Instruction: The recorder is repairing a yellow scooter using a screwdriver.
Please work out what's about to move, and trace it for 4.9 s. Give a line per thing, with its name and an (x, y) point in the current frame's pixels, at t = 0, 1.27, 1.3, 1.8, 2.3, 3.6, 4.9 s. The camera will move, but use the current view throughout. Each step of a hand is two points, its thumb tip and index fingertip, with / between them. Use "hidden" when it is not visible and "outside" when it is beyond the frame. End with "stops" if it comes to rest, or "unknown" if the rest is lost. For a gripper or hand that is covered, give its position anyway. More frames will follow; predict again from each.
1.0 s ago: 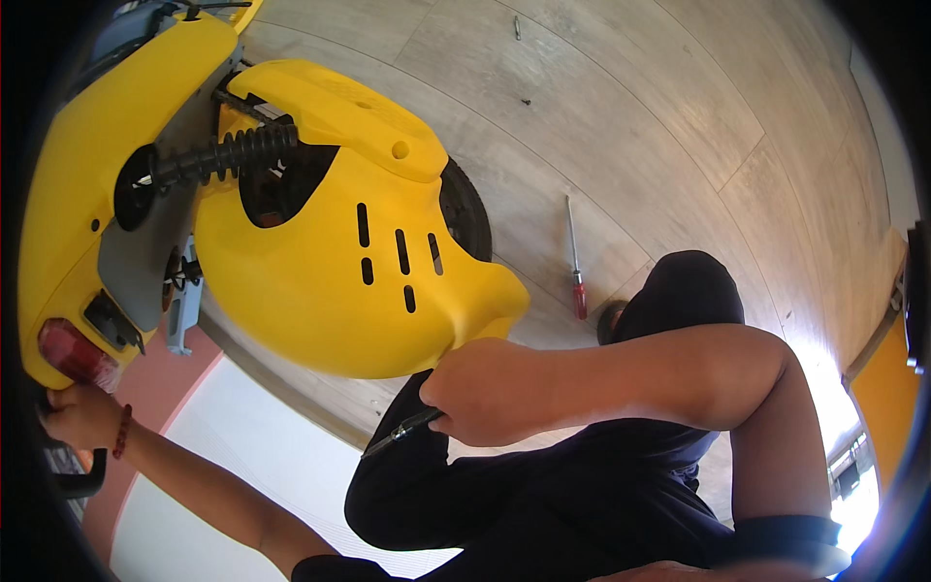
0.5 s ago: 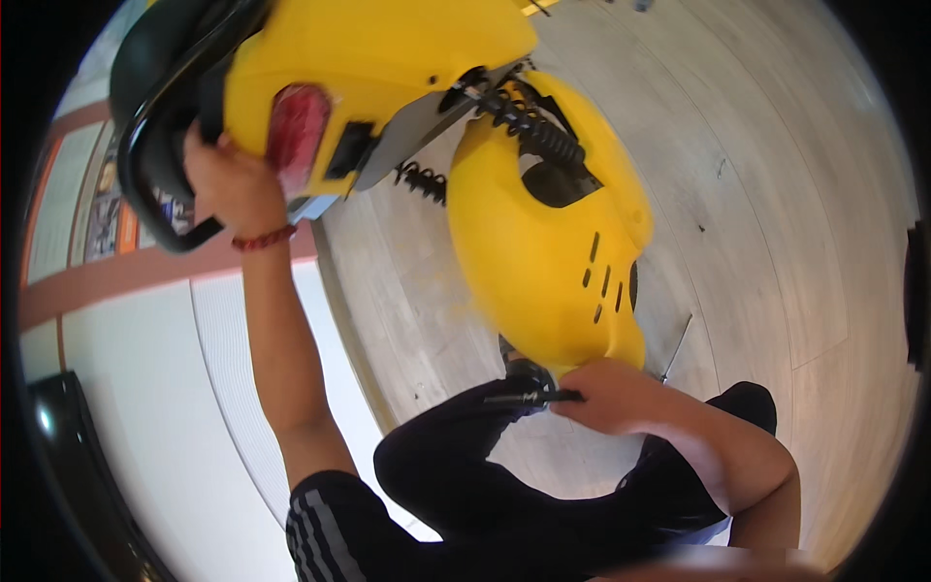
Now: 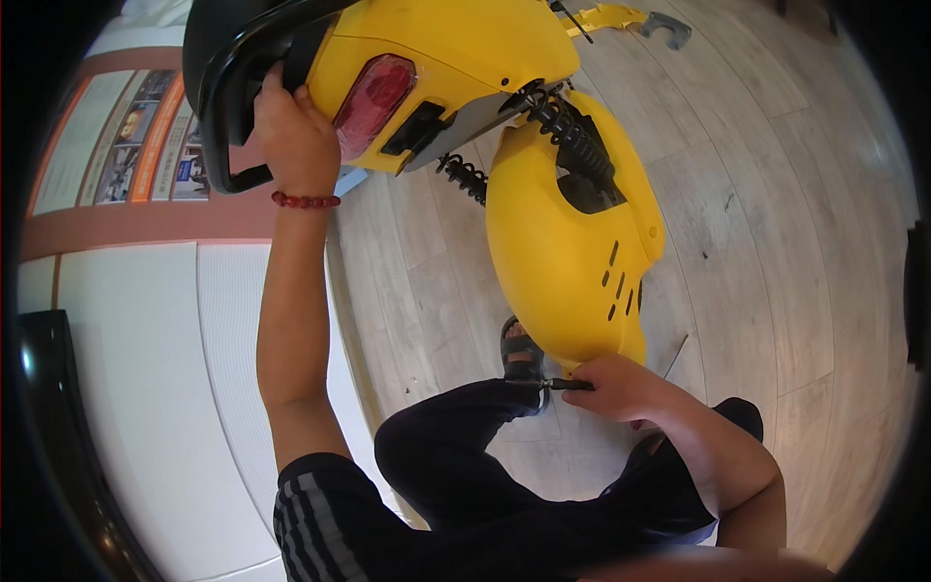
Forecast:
black-handled pliers: (557, 384) (567, 364) (567, 364) (568, 359) (553, 359) (549, 365) (447, 466)
left hand: (299, 88)/(279, 64) (537, 364)/(544, 353) (536, 362)/(542, 351) (528, 351)/(531, 342) (514, 347)/(508, 347) (499, 345)/(503, 340) (358, 354)/(360, 335)
right hand: (569, 397)/(581, 397) (571, 381)/(580, 389) (571, 380)/(579, 388) (579, 377)/(587, 390) (579, 369)/(573, 383) (571, 391)/(583, 403) (479, 468)/(490, 463)

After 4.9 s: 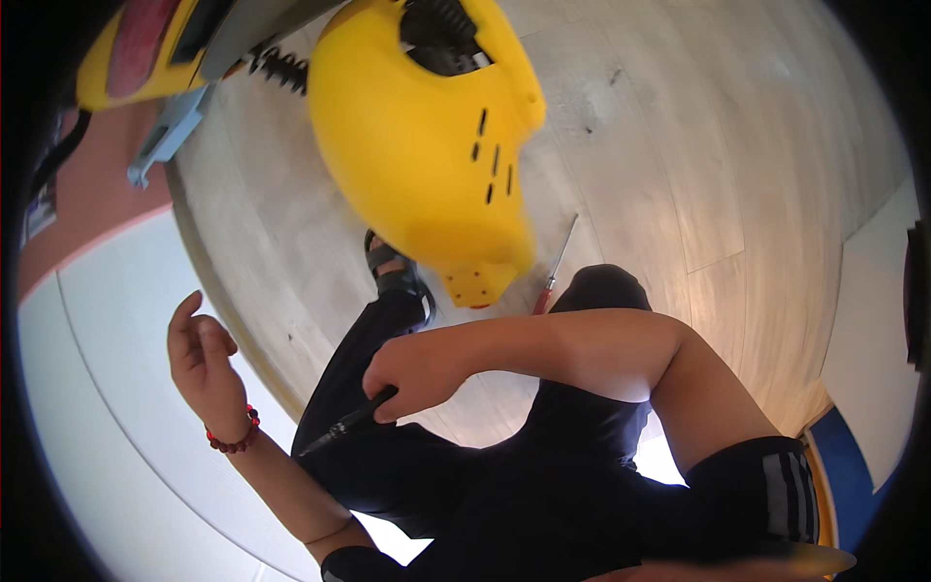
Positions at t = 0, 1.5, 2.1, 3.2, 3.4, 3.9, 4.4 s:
black-handled pliers: (345, 423) (436, 381) (447, 366) (433, 475) (455, 517) (497, 467) (651, 270)
small black fastener: hidden (280, 341) (280, 341) (292, 511) (311, 581) outside (710, 176)
left hand: (205, 326)/(201, 301) (380, 377)/(382, 372) (291, 342)/(282, 336) (410, 465)/(413, 460) (444, 524)/(448, 514) (470, 495)/(471, 487) (618, 267)/(612, 265)
right hand: (379, 417)/(390, 404) (443, 378)/(453, 367) (455, 366)/(463, 358) (434, 493)/(443, 487) (442, 529)/(456, 525) (495, 489)/(511, 488) (644, 294)/(644, 317)

